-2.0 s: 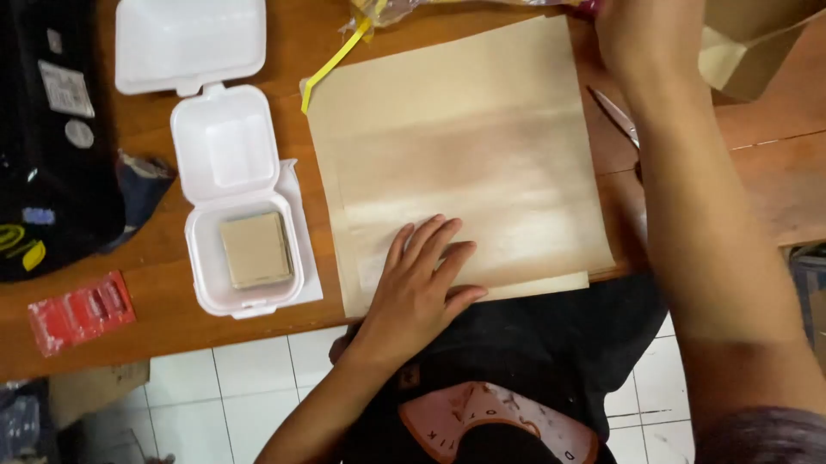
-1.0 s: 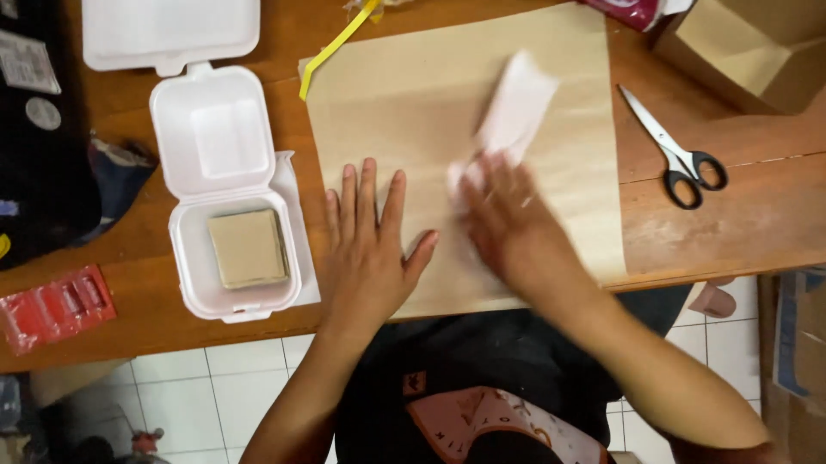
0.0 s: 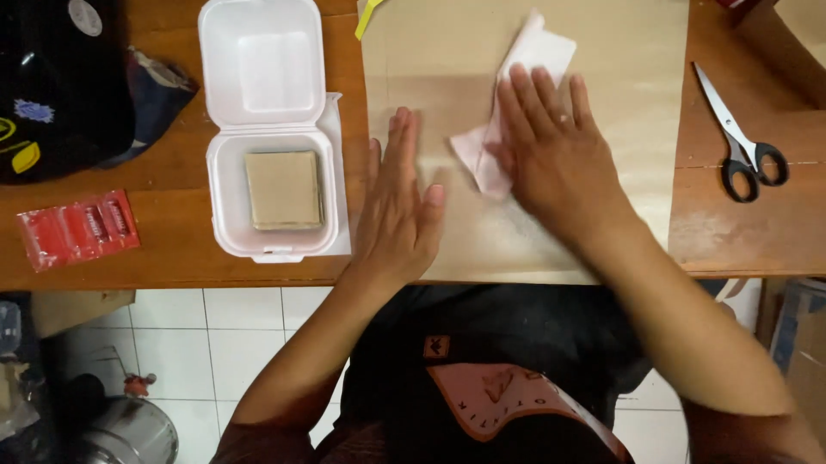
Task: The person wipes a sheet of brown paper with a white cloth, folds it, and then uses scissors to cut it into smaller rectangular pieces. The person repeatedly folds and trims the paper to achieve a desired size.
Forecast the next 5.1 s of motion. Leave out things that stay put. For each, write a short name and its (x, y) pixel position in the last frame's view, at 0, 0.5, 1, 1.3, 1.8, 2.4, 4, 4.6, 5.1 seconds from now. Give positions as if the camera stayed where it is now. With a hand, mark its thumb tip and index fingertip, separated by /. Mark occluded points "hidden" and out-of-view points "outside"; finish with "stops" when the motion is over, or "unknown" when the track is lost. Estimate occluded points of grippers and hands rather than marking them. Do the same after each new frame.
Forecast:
white cloth: (510, 110) (428, 41) (492, 34) (594, 34) (606, 70) (717, 208) (493, 12) (535, 223) (761, 156)
left hand: (437, 190)/(414, 123) (456, 201)/(416, 128) (467, 201)/(413, 123) (473, 197)/(421, 128) (469, 194)/(421, 131) (472, 191)/(418, 125) (437, 217)/(417, 176) (449, 215)/(431, 174) (486, 249)/(488, 214)
right hand: (479, 157)/(487, 106) (436, 55)/(413, 8) (511, 110)/(474, 67) (597, 57)/outside (610, 102)/(644, 28) (685, 250)/(719, 202) (528, 9)/outside (559, 246)/(556, 233) (792, 197)/(794, 164)

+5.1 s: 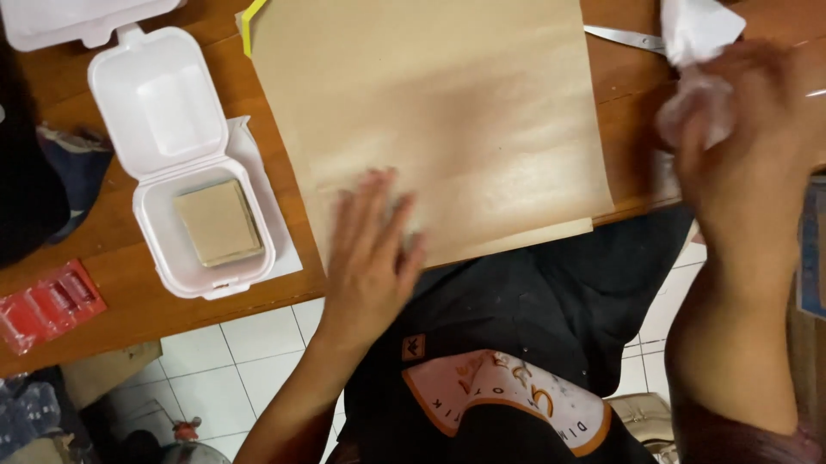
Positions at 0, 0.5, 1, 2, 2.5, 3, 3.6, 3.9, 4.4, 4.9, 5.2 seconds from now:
white cloth: (697, 67) (696, 66) (696, 66) (696, 66) (676, 102) (777, 82) (760, 48) stops
sheet of brown paper: (432, 110) (435, 113) (430, 116) (436, 70) (443, 66) (443, 76) (441, 65) (436, 53) (444, 73) (456, 119) (454, 90)
left hand: (422, 233)/(414, 198) (416, 264)/(416, 255) (386, 234)/(380, 216) (440, 72)/(397, 27) (434, 76)/(400, 30) (434, 79)/(403, 34) (431, 77)/(393, 30) (434, 77)/(391, 24) (427, 66)/(391, 20) (431, 74)/(388, 28) (413, 52)/(370, 8)
right hand: (715, 106)/(708, 70) (588, 225)/(572, 208) (604, 194)/(596, 173) outside (713, 48)/(708, 48) (817, 76)/(808, 74) outside outside (507, 22)/outside (531, 73)/(532, 26) (563, 60)/(566, 55)

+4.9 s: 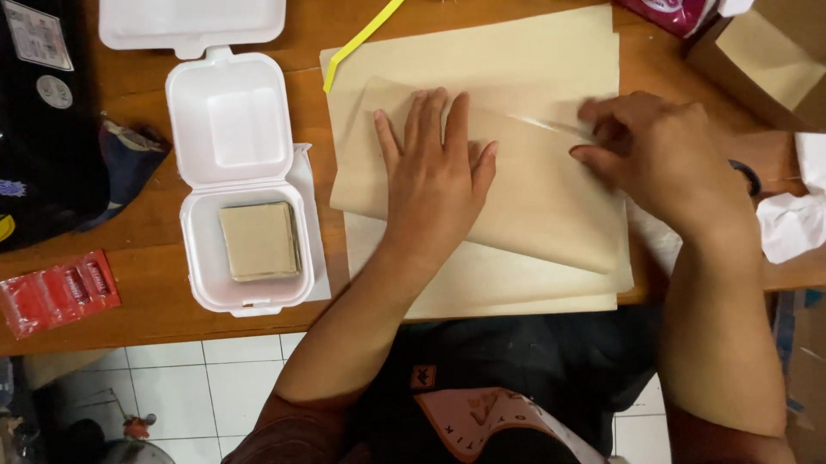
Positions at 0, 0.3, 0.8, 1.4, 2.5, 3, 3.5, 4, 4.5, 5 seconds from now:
sheet of brown paper: (497, 180) (502, 157) (544, 165) (585, 202) (563, 218) (563, 214) (554, 226) (569, 184) (601, 175) (606, 169)
left hand: (492, 144)/(463, 100) (484, 126)/(456, 84) (460, 107)/(439, 75) (492, 133)/(487, 107) (504, 144)/(495, 134) (503, 144)/(493, 135) (496, 142)/(498, 133) (443, 105)/(443, 96) (429, 94)/(425, 87) (436, 96)/(437, 88)
right hand: (580, 158)/(587, 117) (614, 155)/(616, 150) (672, 191)/(688, 189) (613, 104)/(627, 109) (586, 123)/(598, 128) (584, 123)/(595, 128) (558, 152)/(569, 148) (726, 187)/(750, 172) (783, 177)/outside (796, 175)/(813, 180)

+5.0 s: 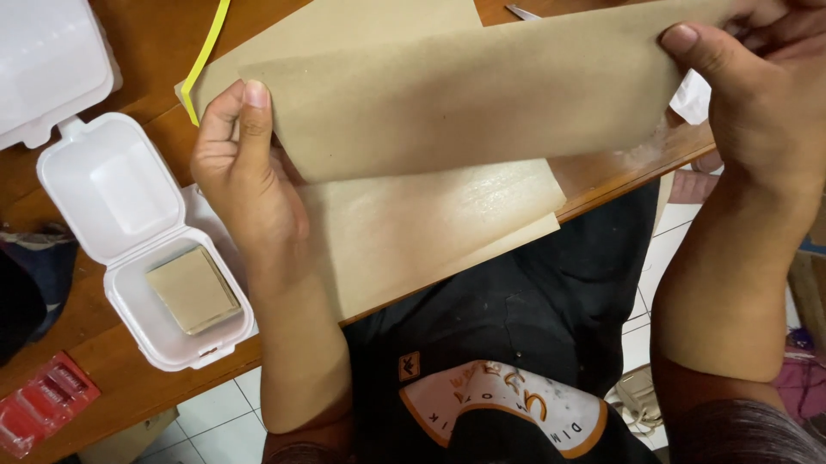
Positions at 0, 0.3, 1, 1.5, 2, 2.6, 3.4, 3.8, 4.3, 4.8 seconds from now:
sheet of brown paper: (471, 98) (471, 104) (470, 99) (472, 99) (474, 112) (432, 166) (409, 157) (408, 159) (389, 163) (384, 166)
left hand: (255, 92)/(261, 84) (256, 94)/(256, 83) (257, 94)/(255, 82) (264, 94)/(262, 87) (281, 98)/(286, 89) (257, 124)/(265, 120) (247, 110)/(248, 113) (250, 110)/(240, 108) (420, 162)/(407, 128) (417, 164)/(393, 119)
right hand: (673, 28)/(692, 27) (672, 27)/outside (666, 27)/(691, 13) (680, 32)/(679, 31) (657, 27)/(655, 21) (562, 96)/(577, 90) (535, 104)/(531, 84) (528, 106)/(502, 112) (524, 117)/(498, 111) (459, 137)/(459, 103)

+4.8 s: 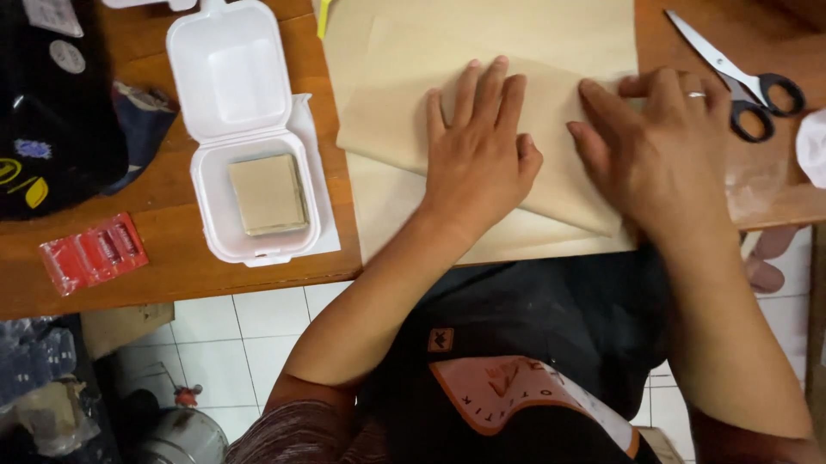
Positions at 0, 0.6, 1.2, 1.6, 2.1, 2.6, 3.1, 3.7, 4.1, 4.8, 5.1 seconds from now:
left hand: (522, 137)/(518, 84) (503, 125)/(493, 64) (509, 121)/(500, 65) (506, 122)/(494, 61) (410, 93)/(374, 45) (420, 163)/(365, 118) (457, 175)/(359, 119) (441, 165)/(361, 121) stops
right hand: (574, 123)/(587, 88) (570, 127)/(586, 81) (510, 129)/(512, 70) (504, 131)/(512, 76) (517, 134)/(516, 76) (512, 136)/(514, 76) (490, 139)/(513, 77) (477, 140)/(492, 75) (470, 177)/(533, 111) (632, 210)/(700, 167) (507, 173)/(550, 104)

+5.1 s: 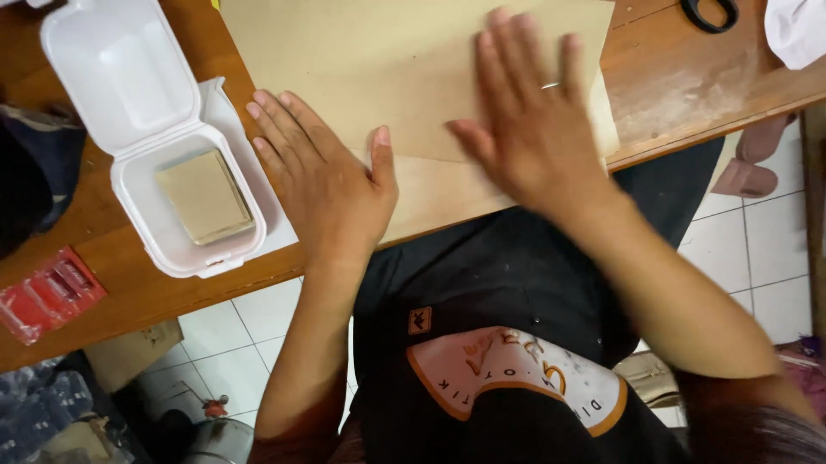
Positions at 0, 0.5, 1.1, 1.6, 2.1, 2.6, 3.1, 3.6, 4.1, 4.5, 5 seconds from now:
sheet of brown paper: (419, 80) (420, 77) (424, 66) (395, 35) (365, 30) (371, 27) (370, 21) (368, 27) (376, 19) (391, 24) (391, 36)
black-handled scissors: (710, 13) (710, 13) (710, 13) outside outside (671, 27) (643, 98) (613, 120) (617, 121) (609, 100) (600, 93)
left hand: (378, 128)/(282, 96) (376, 129)/(278, 91) (412, 159)/(393, 101) (530, 151)/(498, 80) (505, 119)/(494, 69) (504, 98)/(506, 100) (503, 81)/(508, 84) (523, 91)/(515, 96) (524, 86)/(518, 93) (520, 98)/(518, 83) (522, 69)/outside
right hand: (451, 125)/(482, 36) (511, 164)/(511, 139) (569, 31)/(562, 38) outside (702, 20)/outside (682, 83)/(716, 50) (676, 154)/(713, 104) (624, 171)/(681, 134) (632, 184)/(689, 135) (623, 157)/(674, 123) (614, 154)/(661, 112)

